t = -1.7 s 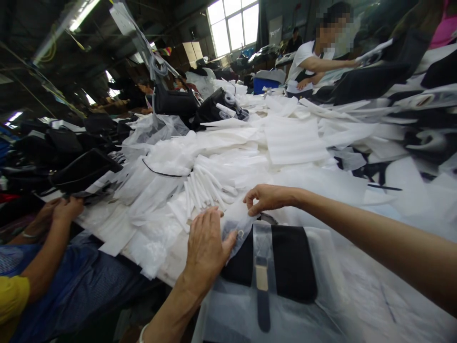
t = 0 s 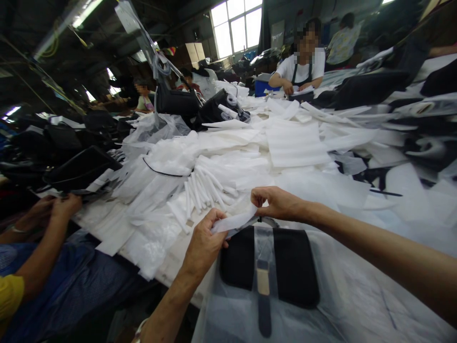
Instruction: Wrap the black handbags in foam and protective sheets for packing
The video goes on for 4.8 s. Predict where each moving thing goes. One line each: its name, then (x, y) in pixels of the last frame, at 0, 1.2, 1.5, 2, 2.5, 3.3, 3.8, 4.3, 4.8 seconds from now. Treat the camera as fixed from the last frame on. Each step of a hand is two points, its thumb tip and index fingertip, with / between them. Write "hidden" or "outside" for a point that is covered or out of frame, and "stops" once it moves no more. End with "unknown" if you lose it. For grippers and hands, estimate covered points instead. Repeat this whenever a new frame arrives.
small translucent white wrapping sheet: (236, 219) (232, 239) (233, 243) (244, 226) (244, 220) (247, 216) (248, 217) (248, 217) (245, 213)
left hand: (229, 229)/(228, 226) (192, 220)/(201, 225) (251, 221)/(246, 230) (242, 233)/(243, 226) (244, 231)/(244, 229) (234, 223)/(243, 215) (245, 229)/(250, 214) (243, 218)/(237, 220) (247, 217)/(240, 214)
right hand: (255, 216)/(255, 208) (245, 225)/(248, 230) (246, 231)/(251, 232) (260, 222)/(265, 224) (246, 228)/(238, 215) (256, 229)/(234, 215) (246, 218)/(248, 219) (252, 226)/(247, 222) (251, 211)/(246, 216)

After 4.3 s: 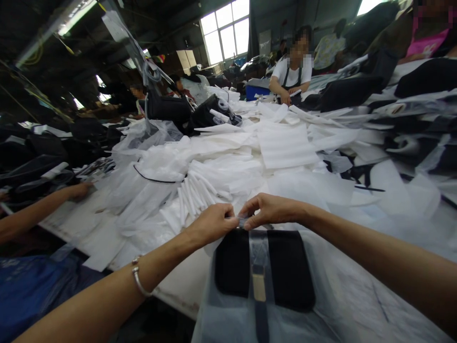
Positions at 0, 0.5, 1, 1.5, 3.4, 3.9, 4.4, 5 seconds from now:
small translucent white wrapping sheet: (241, 221) (239, 217) (229, 224) (237, 218) hidden (238, 230) (234, 233) (229, 235)
left hand: (237, 222)/(231, 225) (240, 220)/(234, 218) (235, 219)/(235, 216) (234, 220)/(240, 220) unknown
right hand: (246, 229)/(241, 225) (245, 215)/(240, 219) (245, 219)/(240, 221) (245, 213)/(240, 218) outside outside (432, 249)/(411, 244) (242, 220)/(242, 224)

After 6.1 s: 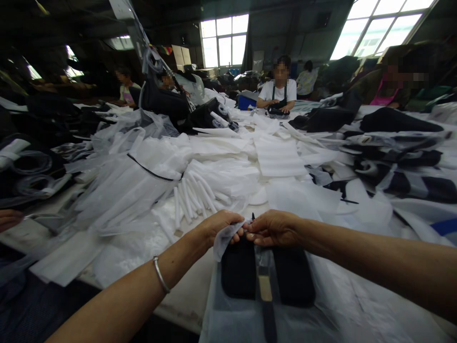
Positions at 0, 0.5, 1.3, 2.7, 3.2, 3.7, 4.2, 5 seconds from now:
small translucent white wrapping sheet: (230, 234) (230, 228) (234, 218) (238, 222) (229, 229) (240, 251) (247, 267) (235, 265)
right hand: (245, 230)/(245, 229) (243, 220)/(244, 207) (235, 216)/(236, 215) (242, 225)/(240, 227) (246, 224)/(238, 225) (254, 236)/(236, 236) (256, 249)/(238, 238) (246, 248)/(236, 240)

